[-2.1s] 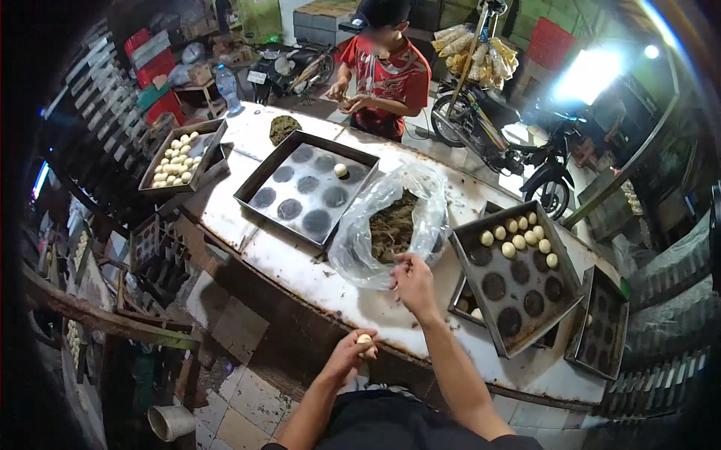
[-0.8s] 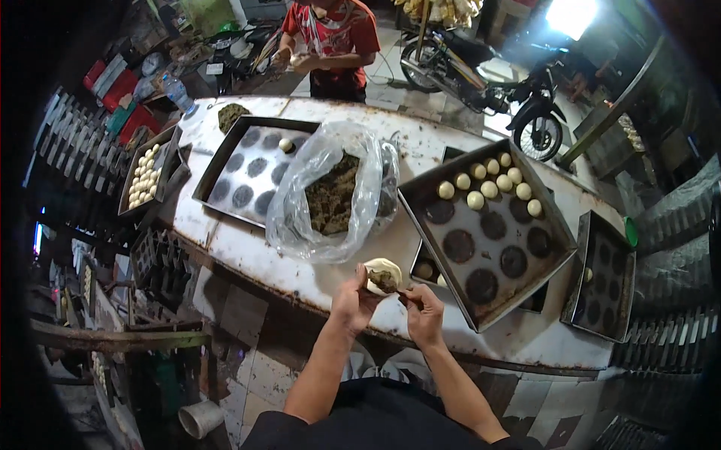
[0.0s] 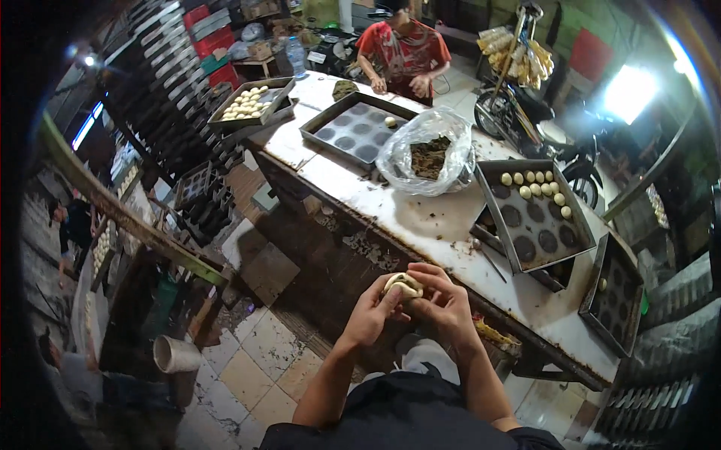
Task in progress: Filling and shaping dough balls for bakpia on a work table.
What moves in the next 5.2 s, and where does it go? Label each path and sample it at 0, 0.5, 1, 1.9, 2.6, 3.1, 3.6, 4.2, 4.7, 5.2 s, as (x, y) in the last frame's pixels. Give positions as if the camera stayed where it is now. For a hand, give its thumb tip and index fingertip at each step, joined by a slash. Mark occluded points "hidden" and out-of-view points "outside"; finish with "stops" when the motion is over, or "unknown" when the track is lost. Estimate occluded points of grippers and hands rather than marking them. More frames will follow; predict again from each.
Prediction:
metal spoon: (487, 258) (487, 258) (487, 258) (487, 258) (487, 258) (487, 258) (487, 258) (487, 258) (466, 207) (444, 161)
pale dough ball: (402, 287) (412, 345) (527, 353) hidden (612, 305) (615, 296) stops
pale dough ball: (525, 192) (525, 192) (525, 192) (525, 192) (525, 192) (525, 192) (549, 215) (480, 326) (402, 243) (377, 153)
left hand: (401, 286)/(410, 277) (414, 352)/(414, 328) (533, 356)/(534, 340) (593, 299)/(594, 296) (585, 273)/(585, 261) (518, 225)/(514, 216) (550, 214)/(547, 220) (481, 330)/(474, 340) (401, 240)/(409, 240) (381, 155)/(384, 162)
right hand: (414, 301)/(412, 274) (421, 347)/(423, 334) (531, 359)/(533, 353) (584, 309)/(574, 297) (604, 300)/(616, 294) (619, 318)/(622, 308) (584, 388)/(585, 381) (494, 324)/(492, 321) (485, 263)/(486, 262) (449, 167)/(449, 167)

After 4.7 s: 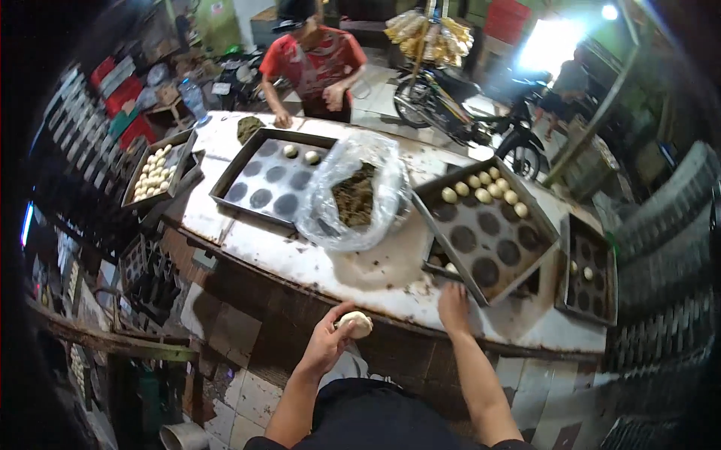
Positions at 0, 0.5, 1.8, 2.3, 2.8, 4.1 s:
metal spoon: (414, 245) (378, 199) (436, 293) (460, 301) (460, 301) hidden
pale dough ball: (355, 325) (302, 225) (374, 287) (363, 365) (392, 403) (531, 306)
left hand: (353, 319)/(361, 312) (303, 218)/(308, 225) (357, 284)/(373, 280) (361, 366)/(364, 353) (386, 405)/(392, 391) (548, 295)/(545, 297)
right hand: (447, 293)/(448, 290) (383, 205)/(384, 204) (434, 300)/(434, 300) (381, 386)/(376, 357) (415, 422)/(410, 412) (552, 305)/(553, 300)

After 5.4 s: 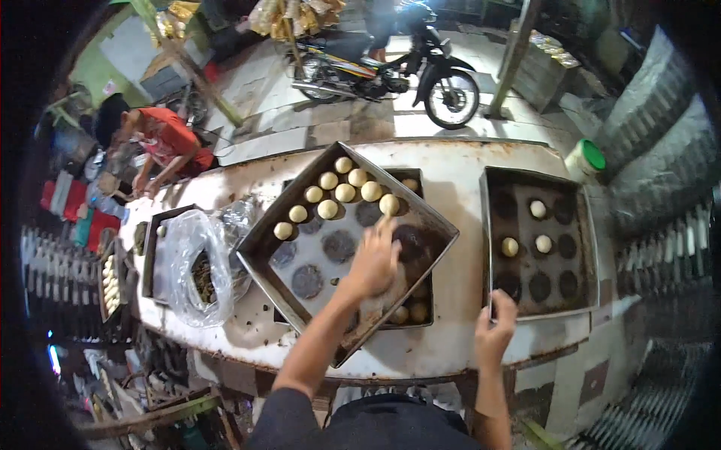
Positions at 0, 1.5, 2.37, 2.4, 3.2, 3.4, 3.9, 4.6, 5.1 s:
metal spoon: hidden (225, 268) (279, 350) (287, 351) (315, 345) stops
pale dough ball: (389, 205) (191, 349) (257, 341) (257, 342) (226, 443) outside outside (385, 391) (485, 298)
left hand: (394, 246)/(390, 223) (191, 345)/(199, 347) (245, 337)/(255, 332) (245, 338)/(256, 333) (221, 448)/(218, 434) outside outside (378, 389)/(392, 387) (502, 300)/(505, 268)
right hand: (489, 308)/(497, 292) (227, 276)/(230, 273) (287, 352)/(284, 350) (295, 350)/(293, 348) outside/(221, 449) outside outside (388, 398)/(386, 390) (504, 289)/(497, 277)

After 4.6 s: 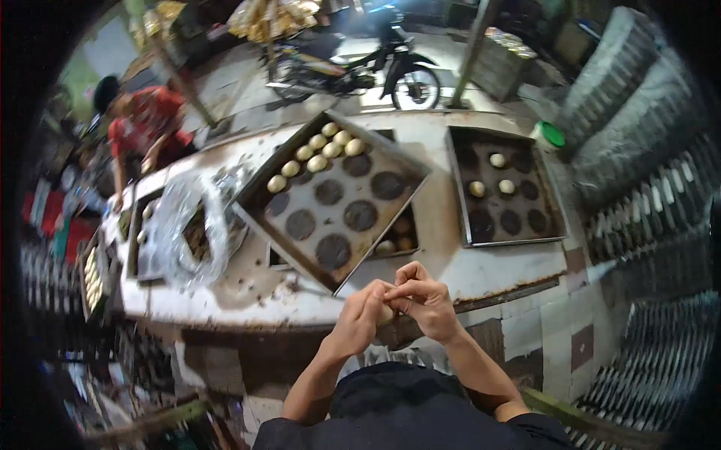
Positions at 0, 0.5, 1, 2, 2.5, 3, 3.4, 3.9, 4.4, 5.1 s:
pale dough ball: (385, 308) (460, 227) (521, 162) stops
pale dough ball: (317, 164) (317, 164) (317, 164) (267, 344) (241, 350) (211, 321) (205, 313) (188, 326) (216, 283) (233, 365)
left hand: (381, 288)/(393, 294) (477, 202)/(474, 179) (329, 178)/(317, 164) (259, 341)/(268, 339) (232, 346)/(240, 342) (207, 313)/(216, 313) (199, 307)/(208, 314) (182, 317)/(190, 321) (207, 285)/(217, 278) (213, 364)/(220, 356)
right hand: (391, 300)/(389, 289) (478, 208)/(470, 202) (515, 166)/(513, 159) (287, 307)/(287, 303) (267, 283)/(266, 274) (260, 294)/(258, 289) (240, 286)/(242, 282) (208, 238)/(213, 231) (208, 282)/(201, 272) (234, 382)/(224, 370)

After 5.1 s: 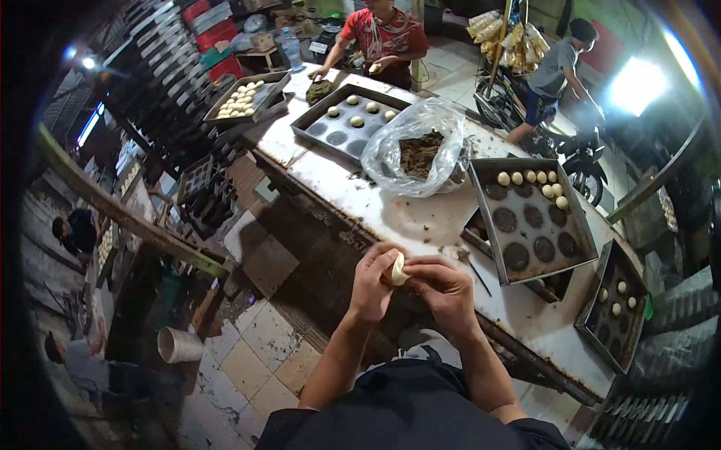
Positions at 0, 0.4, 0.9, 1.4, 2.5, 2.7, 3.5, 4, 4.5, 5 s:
pale dough ball: (397, 268) (401, 318) (539, 334) hidden (610, 269) stops
pale dough ball: (504, 179) (504, 179) (504, 179) (504, 179) (496, 185) (483, 217) (331, 197) (391, 183) (469, 233) (435, 285)
left hand: (394, 252)/(403, 251) (397, 324)/(411, 315) (564, 331)/(560, 334) (626, 319)/(623, 318) (499, 179)/(498, 187) (494, 222)/(494, 217) (330, 191)/(337, 195) (390, 178)/(399, 184) (463, 225)/(472, 231) (434, 268)/(440, 265)
right hand: (411, 281)/(409, 264) (412, 345)/(410, 336) (566, 345)/(570, 337) (622, 324)/(609, 313) (570, 339)/(572, 333) (549, 323)/(551, 317) (428, 160)/(430, 159) (426, 166)/(425, 166) (481, 243)/(488, 221) (455, 303)/(454, 286)

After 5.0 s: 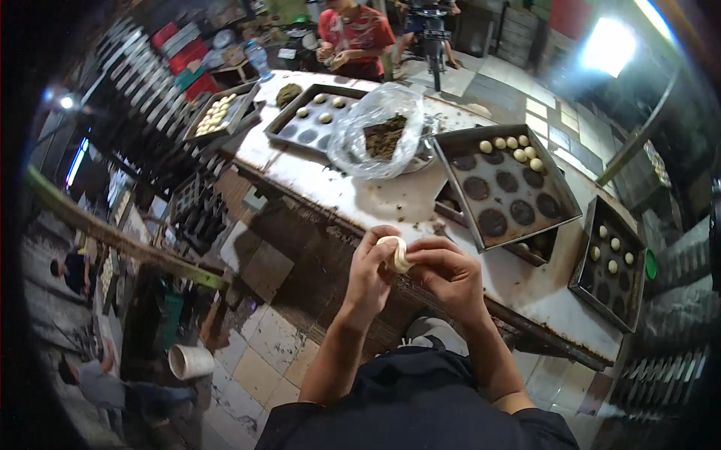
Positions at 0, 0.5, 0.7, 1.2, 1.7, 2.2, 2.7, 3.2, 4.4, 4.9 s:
pale dough ball: (394, 254) (395, 333) (472, 328) (587, 325) (566, 273) (587, 273) stops
pale dough ball: (486, 146) (486, 146) (486, 146) (486, 146) (486, 146) (476, 142) (483, 248) (346, 218) (451, 211) (442, 241)
left hand: (392, 239)/(398, 235) (388, 321)/(405, 307) (469, 327)/(475, 308) (591, 310)/(582, 313) (584, 261)/(584, 237) (475, 150)/(468, 144) (480, 251)/(482, 246) (344, 216)/(355, 219) (440, 208)/(452, 217) (437, 229)/(440, 227)
right hand: (417, 270)/(411, 253) (407, 337)/(408, 326) (475, 326)/(477, 319) (584, 320)/(586, 313) (574, 279)/(572, 269) (568, 296)/(573, 289) (523, 287)/(520, 283) (389, 192)/(389, 189) (453, 231)/(462, 205) (452, 262)/(453, 243)

